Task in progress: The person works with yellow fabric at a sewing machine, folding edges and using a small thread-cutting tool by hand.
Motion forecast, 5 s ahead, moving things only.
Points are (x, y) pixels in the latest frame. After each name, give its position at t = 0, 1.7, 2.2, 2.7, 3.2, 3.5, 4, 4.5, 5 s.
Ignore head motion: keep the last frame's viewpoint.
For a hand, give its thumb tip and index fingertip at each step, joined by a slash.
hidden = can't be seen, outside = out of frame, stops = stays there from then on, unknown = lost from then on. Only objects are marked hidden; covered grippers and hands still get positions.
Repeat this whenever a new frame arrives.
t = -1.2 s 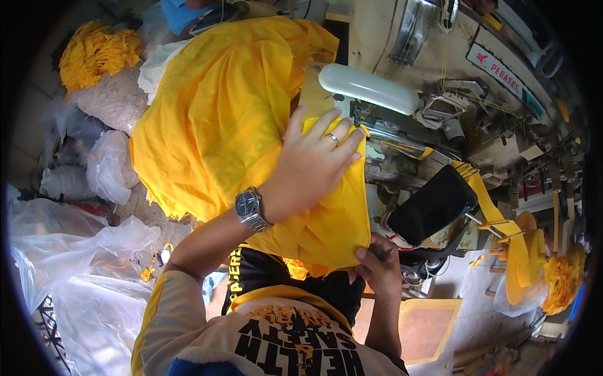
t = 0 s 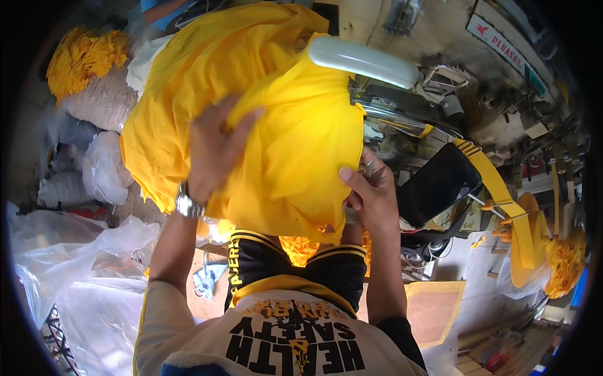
yellow sleeveless shirt with logo: (269, 136) (253, 112) (242, 137) (254, 130) (259, 128) (248, 132) (247, 129) (251, 125) (269, 131)
small metal thread snips: (373, 171) hidden hidden (375, 178) (374, 177) (389, 163) (387, 157) (365, 180) (372, 180)
left hand: (258, 114)/(243, 89) (255, 138)/(258, 124) (312, 274)/(317, 266) (333, 130)/(332, 116) (316, 94)/(315, 86) (296, 72)/(296, 70) (344, 114)/(347, 106) (321, 136)/(349, 125) (308, 258)/(303, 252)
right hand: (341, 166)/(337, 157) (362, 164)/(359, 174) (339, 183)/(342, 182) (355, 169)/(352, 171) (348, 166)/(345, 175) (363, 152)/(356, 154) (352, 158)/(350, 135) (340, 168)/(340, 172) (342, 169)/(344, 170)

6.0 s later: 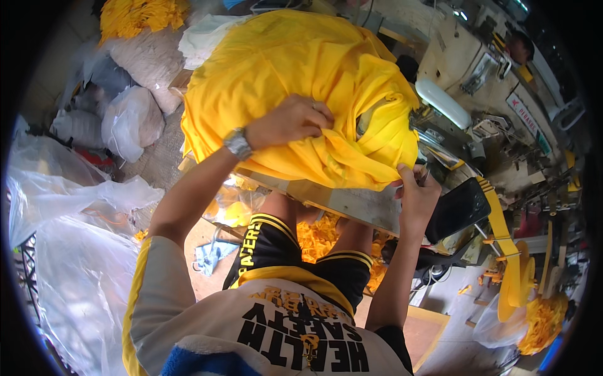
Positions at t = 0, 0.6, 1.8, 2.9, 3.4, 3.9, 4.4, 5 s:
yellow sleeveless shirt with logo: (306, 103) (331, 132) (340, 137) (341, 127) (326, 112) (318, 112) (323, 115) (318, 105)
small metal thread snips: (421, 176) (402, 198) (414, 198) (409, 189) (404, 187) (410, 189) (421, 185) (401, 185)
left hand: (321, 128)/(327, 123) (308, 159)/(369, 101) (322, 169)/(335, 125) (302, 100)/(321, 102) (282, 134)/(313, 127) (370, 164)/(393, 136) (375, 165)/(393, 157) (383, 127)/(401, 125)
right hand: (404, 164)/(400, 171) (382, 189)/(387, 187) (389, 187)/(387, 188) (391, 176)/(387, 186) (389, 173)/(385, 176) (393, 177)/(400, 179) (402, 170)/(411, 163) (383, 170)/(408, 141)

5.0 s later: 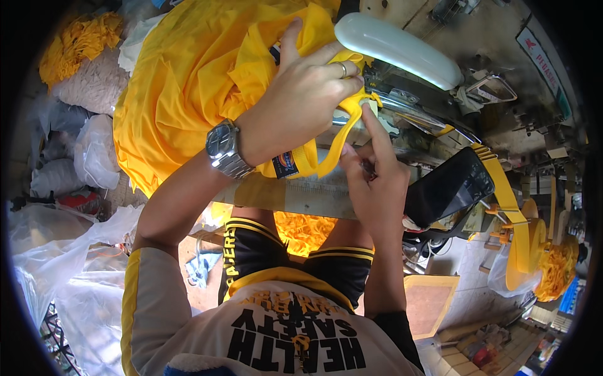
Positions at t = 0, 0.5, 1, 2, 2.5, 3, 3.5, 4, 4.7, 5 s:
yellow sleeveless shirt with logo: (236, 94) (226, 87) (194, 118) (188, 190) (191, 182) (122, 218) (226, 179) (263, 245) (237, 139) (239, 155)
small metal thread snips: (368, 168) hidden hidden hidden (259, 146) (338, 214) (442, 308) (492, 357) (353, 187) (334, 206)
left hand: (331, 95)/(356, 85) (331, 92)/(339, 62) (312, 162)/(316, 139) (176, 216)/(165, 216) (168, 230)/(176, 228) unknown
right hand: (342, 152)/(367, 107) (338, 195)/(357, 145) (359, 109)/(381, 112) (275, 229)/(274, 218) (234, 160)/(239, 158) (364, 305)/(367, 296) (312, 223)/(326, 196) (469, 349)/(466, 327) (322, 181)/(327, 154) (308, 201)/(308, 195)

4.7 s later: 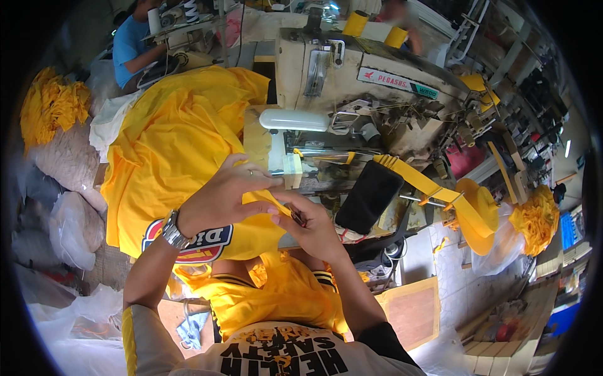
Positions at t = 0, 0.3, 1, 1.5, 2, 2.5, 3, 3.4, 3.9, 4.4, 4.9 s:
yellow sleeveless shirt with logo: (212, 197) (215, 207) (222, 199) (224, 200) (221, 203) (203, 196) (201, 191) (197, 190) (196, 190) (203, 187) (202, 188)
small metal thread snips: (298, 217) (289, 237) hidden hidden hidden hidden (321, 213) (320, 211) (320, 212) stops
left hand: (266, 206)/(275, 185) (259, 194)/(261, 187) (278, 155)/(279, 152) (279, 157)/(276, 156) (281, 159)/(283, 153) (299, 174)/(302, 156) (299, 172)/(298, 159) (296, 173)/(298, 157) stops
right hand: (275, 218)/(274, 198) (270, 237)/(269, 234) (280, 214)/(278, 219) (288, 219)/(286, 229) (296, 213)/(299, 225) (309, 212)/(310, 220) (308, 210)/(308, 217) (303, 208)/(302, 215) (301, 209)/(301, 217) stops

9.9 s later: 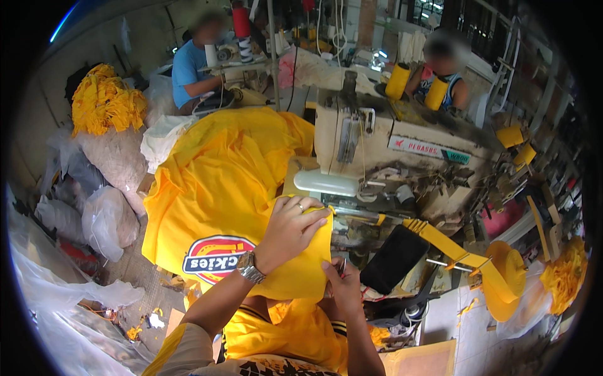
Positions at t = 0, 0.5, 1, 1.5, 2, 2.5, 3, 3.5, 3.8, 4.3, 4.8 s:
left hand: (322, 221)/(325, 211) (323, 213)/(321, 210) (327, 213)/(327, 210) (326, 211)/(324, 208) (327, 212)/(324, 207) (326, 211)/(324, 207) (326, 211)/(323, 206) (326, 211)/(323, 206) (326, 210)/(323, 206) (331, 212)/(328, 207) (326, 211)/(321, 206)

